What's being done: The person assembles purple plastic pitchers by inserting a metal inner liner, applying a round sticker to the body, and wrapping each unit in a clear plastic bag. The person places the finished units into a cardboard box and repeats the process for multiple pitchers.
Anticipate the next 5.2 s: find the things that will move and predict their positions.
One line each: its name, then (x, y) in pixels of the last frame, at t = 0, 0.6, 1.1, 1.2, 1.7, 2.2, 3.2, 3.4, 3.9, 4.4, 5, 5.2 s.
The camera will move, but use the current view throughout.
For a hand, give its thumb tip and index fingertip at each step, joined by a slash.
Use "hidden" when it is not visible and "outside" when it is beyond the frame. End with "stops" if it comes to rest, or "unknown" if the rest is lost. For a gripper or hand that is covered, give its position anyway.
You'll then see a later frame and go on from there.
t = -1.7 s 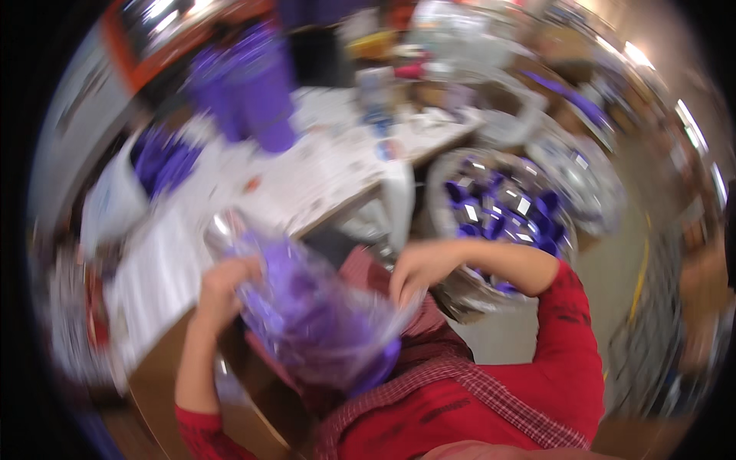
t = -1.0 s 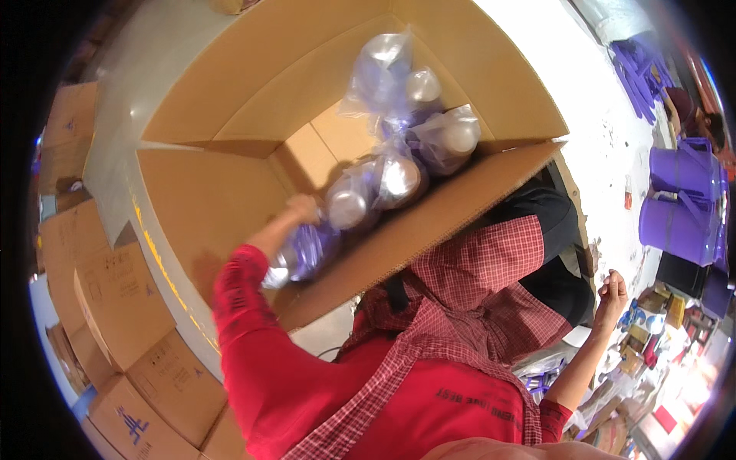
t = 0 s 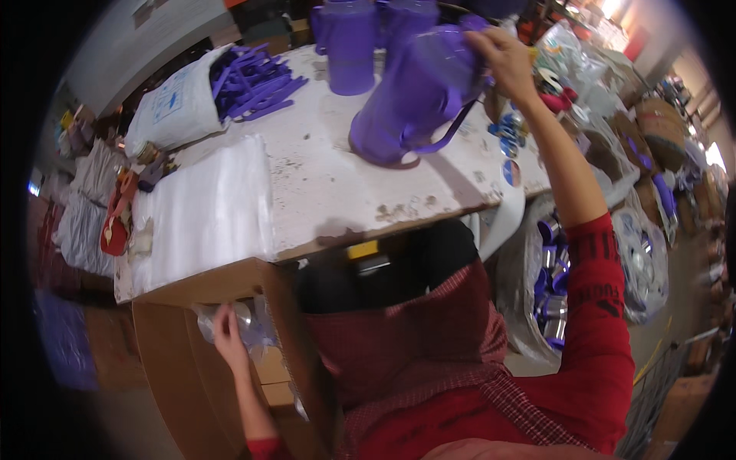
purple plastic pitcher: (414, 98) (377, 297) (376, 294) (376, 294) (388, 302) (390, 299) (393, 299) (389, 300) (353, 304) (343, 317) (413, 295) (409, 300)
strip of round stickers: (508, 149) (508, 149) (505, 143) (507, 145) (509, 130) stops
round blue and silver sticker: hidden hidden (500, 168) (502, 168) (447, 351) (418, 355) (415, 350) (404, 344) hidden hidden hidden hidden
steel cup with purple rim: hidden hidden hidden hidden hidden hidden hidden hidden (599, 293) (597, 310) (444, 161) (388, 202)
left hand: (235, 320)/(231, 312) (344, 214)/(333, 189) (328, 214)/(316, 197) (327, 213)/(316, 198) (398, 361)/(384, 328) (402, 366)/(378, 336) (370, 350)/(347, 331) (325, 266)/(302, 245) (310, 201)/(330, 192) (307, 213)/(312, 216) (365, 191)/(361, 169) (352, 195)/(343, 174)
right hand: (468, 37)/(470, 43) (491, 156)/(492, 143) (499, 162)/(504, 155) (503, 162)/(507, 156) (469, 337)/(472, 315) (434, 346)/(440, 323) (444, 330)/(456, 299) (423, 391)/(406, 358) (592, 294)/(605, 286) (594, 300)/(597, 301) (467, 182)/(461, 137) (431, 198)/(403, 152)

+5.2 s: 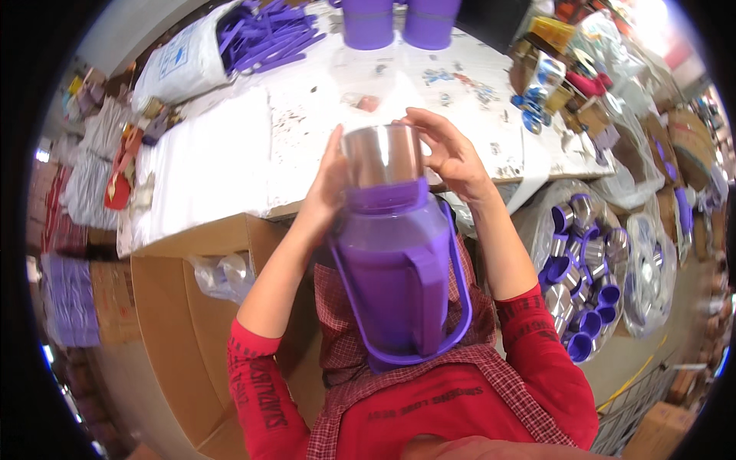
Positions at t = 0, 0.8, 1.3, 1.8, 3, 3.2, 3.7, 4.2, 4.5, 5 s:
purple plastic pitcher: (397, 274) (401, 255) (397, 263) (397, 263) (182, 338) (223, 359) (265, 327) (257, 333) (254, 327) (254, 327)
purple plastic pitcher: (431, 21) (431, 21) (431, 21) (431, 21) (431, 21) (431, 21) (431, 21) (457, 7) (473, 36) (381, 255)
steel cup with purple rim: (384, 164) (387, 169) (385, 166) (385, 166) (224, 385) (218, 396) (261, 342) hidden hidden hidden
clear plastic bag: hidden hidden (249, 164) (378, 170) (176, 322) (224, 351) (265, 327) (257, 333) (254, 327) (254, 327)
left hand: (343, 154)/(341, 130) (296, 128)/(309, 133) (247, 127)/(258, 129) (299, 176)/(310, 185) (207, 371)/(187, 361) (227, 339)/(223, 330) (288, 306)/(286, 299) (279, 317)/(277, 311) (241, 306)/(244, 303) (346, 150)/(375, 113)
right hand: (430, 165)/(407, 111) (391, 174)/(392, 136) (399, 117)/(385, 119) (461, 166)/(455, 172) (439, 179)/(434, 177) (422, 183)/(418, 182) (435, 190)/(432, 189) (418, 17)/(430, 8) (490, 61)/(497, 64) (464, 219)/(454, 208)

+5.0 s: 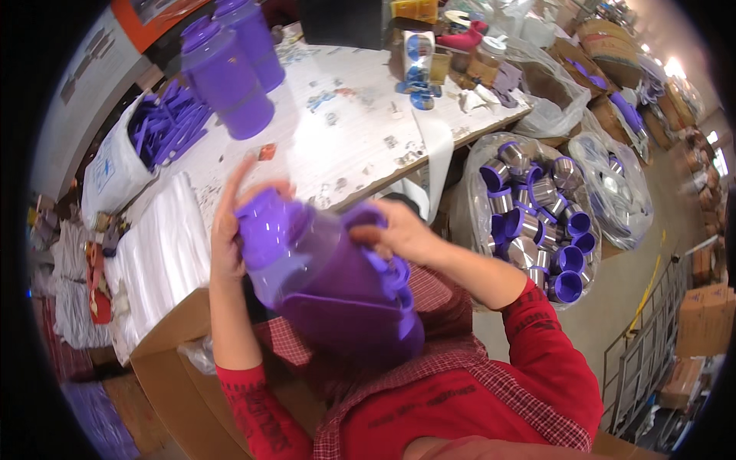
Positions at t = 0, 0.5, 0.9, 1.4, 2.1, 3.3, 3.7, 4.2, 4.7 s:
purple plastic pitcher: (328, 282) (292, 280) (292, 280) (292, 280) (292, 280) (292, 280) (341, 258) (346, 257) (354, 255)
strip of round stickers: (420, 90) (422, 106) (425, 118) (428, 154) (446, 173) (429, 152) stops
round blue and silver sticker: hidden hidden hidden (442, 284) (449, 232) (431, 356) (361, 338) stops
round blue and silver sticker: hidden hidden hidden (433, 243) (450, 185) (399, 276) (399, 276) hidden hidden
left hand: (224, 213)/(254, 166) (344, 171)/(339, 147) (434, 172)/(437, 166) (456, 336)/(448, 332) (447, 237)/(443, 215) (327, 334)/(326, 308) (341, 351)/(315, 324) (339, 349)/(311, 323) (337, 344)/(308, 319)
right hand: (361, 223)/(355, 216) (412, 142)/(419, 135) (421, 111)/(409, 94) (415, 103)/(407, 84) (469, 208)/(469, 184) (452, 339)/(453, 335) (378, 323)/(382, 318) (374, 319)/(380, 316) (371, 318)/(379, 316)

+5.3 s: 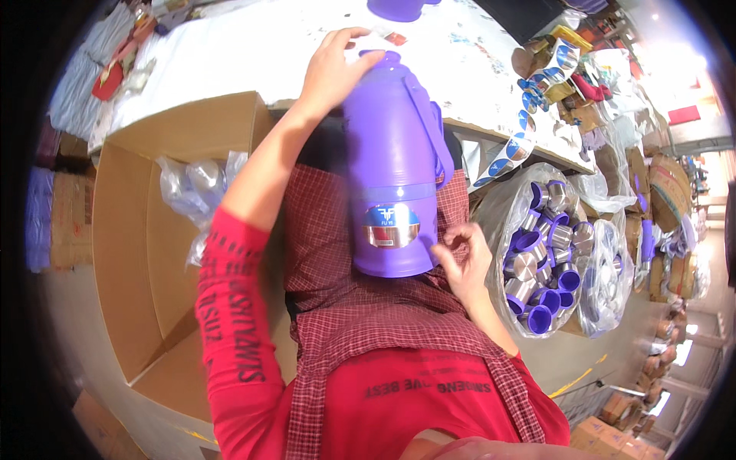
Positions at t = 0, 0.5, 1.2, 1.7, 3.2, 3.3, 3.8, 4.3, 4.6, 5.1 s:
purple plastic pitcher: (393, 167) (391, 176) (369, 184) (396, 177) (418, 138) (415, 158) (408, 170) (408, 170) (408, 170) (332, 129)
steel cup with purple rim: hidden hidden hidden (557, 227) (426, 39) (420, 61) (419, 68) (419, 68) (419, 68) (260, 232)
clear plastic bag: hidden hidden hidden hidden (247, 54) (251, 55) (336, 61) (406, 128) (387, 163) (310, 139)
left hand: (380, 55)/(366, 33) (393, 56)/(384, 63) (372, 50)/(376, 59) (406, 58)/(405, 70) (249, 49)/(245, 52) (246, 47)/(247, 52) (371, 53)/(387, 60) (343, 211)/(342, 219) (345, 154)/(349, 138) (201, 134)/(224, 87)
right hand: (430, 248)/(450, 233) (434, 266)/(439, 241) (503, 257)/(513, 245) (559, 223)/(557, 223) (479, 43)/(435, 26) (414, 56)/(413, 49) (439, 84)/(423, 84) (479, 189)/(475, 183) (441, 292)/(435, 292) (521, 121)/(517, 114)

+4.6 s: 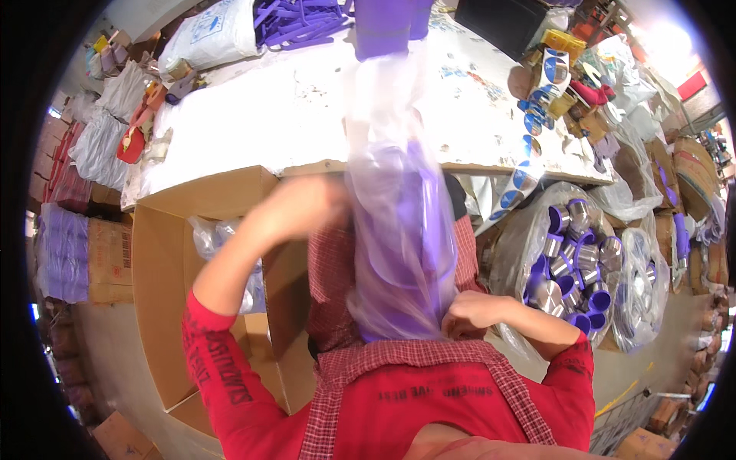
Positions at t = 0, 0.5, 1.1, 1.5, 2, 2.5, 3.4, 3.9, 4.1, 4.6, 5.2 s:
purple plastic pitcher: (399, 236) (313, 213) (260, 340) (263, 345) (257, 332) hidden hidden (253, 340) stops
purple plastic pitcher: (383, 28) (383, 28) (383, 28) (383, 28) (374, 6) (399, 226) (387, 226) stops
strip of round stickers: (530, 149) (530, 149) (530, 149) (530, 149) (530, 149) (530, 149) (528, 180) (539, 179) (520, 178) stops
round blue and silver sticker: hidden hidden hidden hidden hidden hidden (514, 231) (527, 249) (463, 349) (400, 309) (401, 290)
steel cup with purple rim: (385, 136) (281, 289) (246, 354) (254, 351) hidden hidden hidden (249, 342) stops
clear plastic bag: (397, 213) (250, 267) (256, 341) (261, 343) (256, 331) hidden hidden (253, 340) stops
left hand: (344, 219)/(347, 203) (213, 220)/(221, 184) (268, 317)/(271, 312) (279, 310)/(280, 308) (265, 300)/(266, 297) (334, 99)/(383, 80) (529, 221)/(528, 210) (537, 224)/(529, 229) (455, 250)/(463, 241) (376, 315)/(364, 270) (378, 295)/(363, 254)
right hand: (452, 336)/(447, 335) (515, 154)/(511, 147) (423, 171)/(421, 170) (412, 157)/(412, 161) outside (425, 113)/(415, 103) (530, 220)/(541, 207) (525, 262)/(531, 261) (476, 359)/(488, 351) (426, 303)/(430, 304) (426, 281)/(431, 283)

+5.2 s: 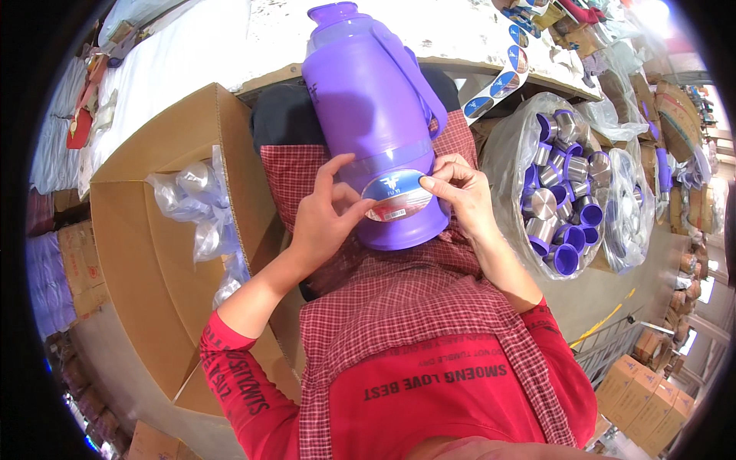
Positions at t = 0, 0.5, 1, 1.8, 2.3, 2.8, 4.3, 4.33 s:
purple plastic pitcher: (374, 127) (370, 128) (331, 138) (401, 115) (410, 104) (410, 99) (392, 123) (392, 123)
round blue and silver sticker: (397, 195) (389, 195) (328, 202) hidden hidden hidden hidden hidden
steel cup with purple rim: hidden hidden hidden (396, 9) (412, 16) (413, 11) (380, 26) (380, 26)
left hand: (370, 204)/(347, 158) (336, 190)/(318, 155) (322, 10)/(316, 21) (364, 10)/outside (389, 18)/(381, 2) (385, 7)/outside (301, 101)/(306, 108) (305, 134)/(310, 138)
right hand: (424, 182)/(429, 185) (424, 173)/(450, 157) (508, 194)/(521, 177) outside (455, 8)/outside (456, 6)/outside (460, 91)/(453, 102) (467, 110)/(460, 118)

